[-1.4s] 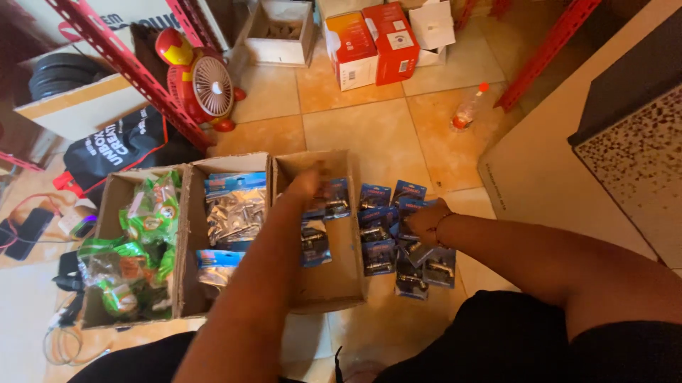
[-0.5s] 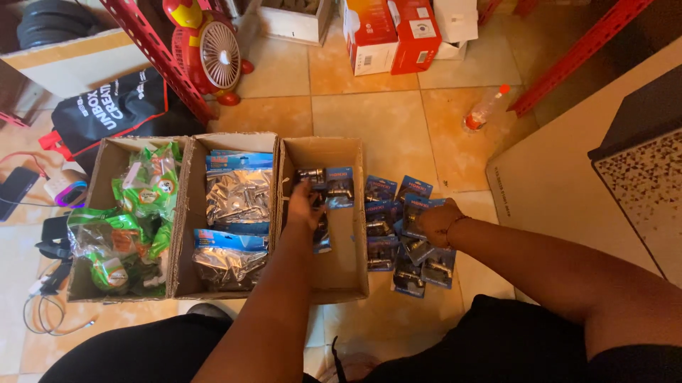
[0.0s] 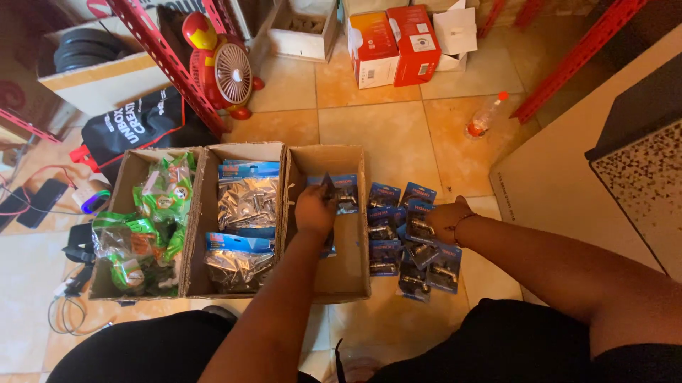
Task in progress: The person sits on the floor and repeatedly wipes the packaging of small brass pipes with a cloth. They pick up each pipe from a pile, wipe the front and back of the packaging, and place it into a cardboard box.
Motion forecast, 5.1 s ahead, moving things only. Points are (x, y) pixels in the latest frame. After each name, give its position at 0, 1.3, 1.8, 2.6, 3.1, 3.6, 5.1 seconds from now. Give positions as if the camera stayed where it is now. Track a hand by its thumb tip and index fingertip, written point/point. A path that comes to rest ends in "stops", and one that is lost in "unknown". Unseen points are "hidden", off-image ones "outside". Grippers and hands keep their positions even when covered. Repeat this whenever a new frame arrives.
purple, pink and green cloth: hidden (390, 199) (377, 208) (336, 167) (308, 187) (286, 216) (329, 150)
blue brass tap blister pack: (327, 191) (323, 215) (343, 190) (321, 198) (314, 201) (320, 190) (301, 189)
left hand: (336, 199)/(329, 189) (299, 169)/(305, 146) (321, 177)/(290, 148) (317, 194)/(343, 178) (275, 148)/(338, 172) (270, 155)/(337, 176) (267, 147)/(335, 169)
right hand: (448, 238)/(452, 228) (380, 162)/(356, 173) (355, 169)/(359, 192) (358, 172)/(339, 129) (322, 217)/(294, 186) (304, 244)/(296, 236) (354, 185)/(327, 179)

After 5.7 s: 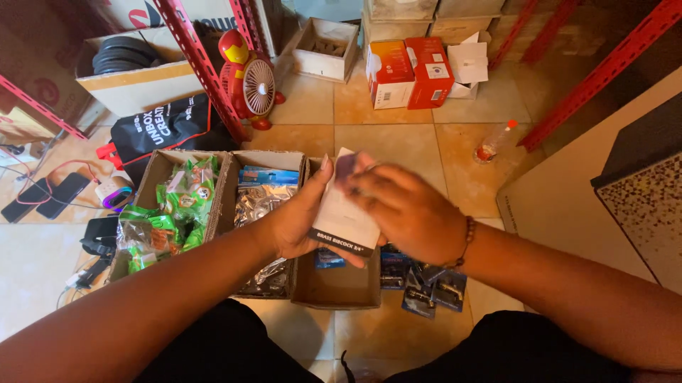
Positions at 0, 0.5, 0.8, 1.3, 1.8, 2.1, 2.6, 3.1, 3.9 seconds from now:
purple, pink and green cloth: (351, 169) (353, 172) (375, 153) (352, 178) (385, 193) (406, 203) (436, 266) (465, 264) (462, 260)
blue brass tap blister pack: (350, 207) (358, 218) (352, 196) (331, 173) (339, 180) (350, 216) (400, 285) (437, 255) (439, 258)
blue zinc alloy tap blister pack: (330, 259) (330, 259) (330, 259) (330, 259) (330, 259) (330, 259) (330, 259) (330, 259) (342, 223)
left hand: (322, 150)/(375, 191) (327, 147)/(389, 202) (334, 157)/(376, 188) (329, 164)/(344, 159) (336, 173)/(345, 168) (348, 199)/(367, 208) (352, 220)/(351, 249) (344, 222)/(350, 249) (348, 225)/(340, 241)
right hand: (363, 206)/(348, 197) (366, 196)/(352, 181) (390, 176)/(370, 159) (369, 209)/(352, 201) (400, 217)/(404, 214) (386, 208)/(376, 170) (410, 259)/(414, 257) (471, 251)/(464, 244) (458, 251)/(462, 242)

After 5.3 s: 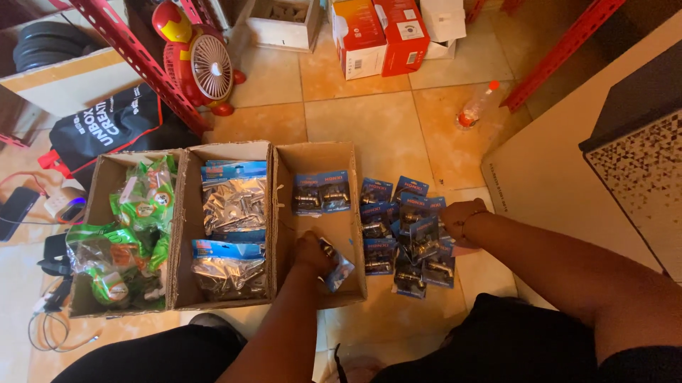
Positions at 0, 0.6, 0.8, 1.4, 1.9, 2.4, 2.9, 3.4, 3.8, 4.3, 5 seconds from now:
purple, pink and green cloth: (460, 247) (457, 245) (457, 243) (455, 253) (430, 219) (354, 181) (400, 148) (325, 180) (383, 227) (395, 237) (393, 230)
blue zinc alloy tap blister pack: (335, 266) (332, 267) (332, 268) (297, 166) (278, 189) (306, 218) (311, 219) (278, 205) (294, 212) (311, 229) (299, 218)
left hand: (332, 256)/(316, 244) (331, 255)/(326, 254) (316, 264)/(317, 258) (276, 162)/(282, 152) (259, 188)/(258, 173) (288, 209)/(281, 196) (288, 213)/(281, 198) (261, 208)/(266, 184) (273, 207)/(265, 192) (290, 224)/(274, 215) (267, 212)/(255, 196)
right hand: (465, 238)/(462, 235) (466, 242)/(463, 236) (468, 240)/(465, 233) (447, 259)/(463, 243) (432, 222)/(435, 221) (371, 213)/(343, 152) (389, 167)/(414, 103) (359, 218)/(323, 203) (373, 181)/(358, 171) (380, 200)/(373, 205) (372, 193)/(363, 181)

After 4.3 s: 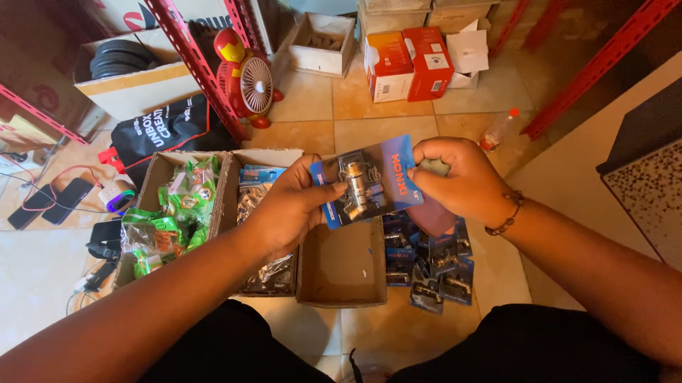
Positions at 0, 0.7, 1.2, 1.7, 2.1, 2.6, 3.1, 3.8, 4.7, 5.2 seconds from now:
purple, pink and green cloth: (430, 204) (427, 204) (421, 195) (456, 169) (437, 114) (376, 138) (388, 184) (362, 196) (347, 202) (355, 176)
blue zinc alloy tap blister pack: (367, 182) (352, 179) (353, 170) (328, 156) (350, 164) (356, 178) (360, 202) (359, 180) (361, 170) (366, 184)
left hand: (344, 185)/(331, 178) (323, 178)/(314, 165) (324, 175)/(314, 163) (306, 162)/(293, 155) (332, 172)/(322, 162) (340, 185)/(333, 168) (354, 202)/(342, 194) (331, 203)/(349, 173) (343, 207)/(350, 169) (350, 206)/(356, 172)
right hand: (419, 173)/(413, 176) (411, 170)/(403, 162) (412, 157)/(407, 157) (462, 137)/(463, 139) (447, 110)/(453, 90) (408, 161)/(375, 125) (371, 205)/(365, 166) (366, 215)/(372, 212) (379, 215)/(348, 196) (385, 196)/(355, 155)

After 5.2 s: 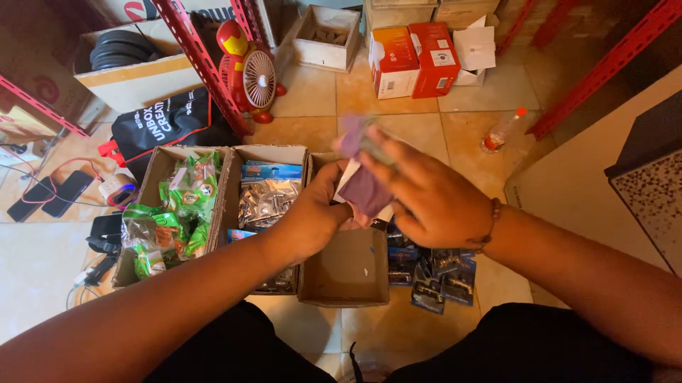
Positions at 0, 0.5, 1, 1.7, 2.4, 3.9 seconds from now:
purple, pink and green cloth: (362, 176) (353, 168) (343, 180) (358, 171) (418, 110) (334, 197)
blue zinc alloy tap blister pack: (373, 183) (379, 178) (390, 175) (380, 184) (387, 176) (371, 182)
left hand: (356, 205)/(363, 170) (351, 201)/(361, 174) (349, 209)/(361, 185) (349, 209)/(360, 182) (356, 201)/(357, 161) (323, 161)/(362, 165)
right hand: (392, 196)/(364, 154) (378, 179)/(371, 169) (367, 200)/(357, 191) (382, 192)/(358, 184) (432, 140)/(414, 103) (361, 228)/(334, 199)

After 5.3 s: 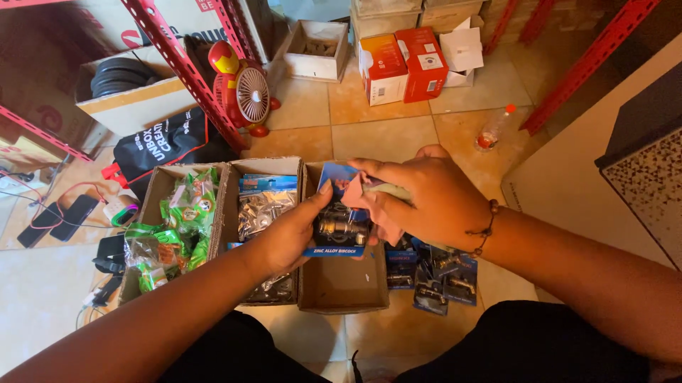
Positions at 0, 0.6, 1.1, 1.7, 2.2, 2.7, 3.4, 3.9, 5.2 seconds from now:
purple, pink and green cloth: (376, 204) (433, 233) (429, 227) (427, 231) (426, 236) (446, 248) (439, 206) (401, 202) (398, 224)
blue zinc alloy tap blister pack: (341, 213) (413, 258) (414, 248) (397, 253) stops
blue HONXI tap blister pack: hidden (357, 205) (357, 205) (357, 205) (357, 205) (360, 199) (354, 170) (366, 221) (330, 202)
left hand: (327, 185)/(366, 199) (333, 202)/(343, 229) (326, 198)/(335, 226) (324, 198)/(329, 225) (355, 197)/(356, 200) (363, 192)/(363, 197) (349, 169)/(356, 168) (353, 219)/(366, 216) (325, 198)/(335, 189)
right hand: (386, 200)/(355, 168) (424, 235)/(428, 239) (441, 208)/(427, 217) (396, 222)/(400, 221) (425, 239)/(415, 229) (451, 252)/(443, 240) (447, 191)/(442, 188) (397, 203)/(396, 204) (389, 198)/(381, 200)

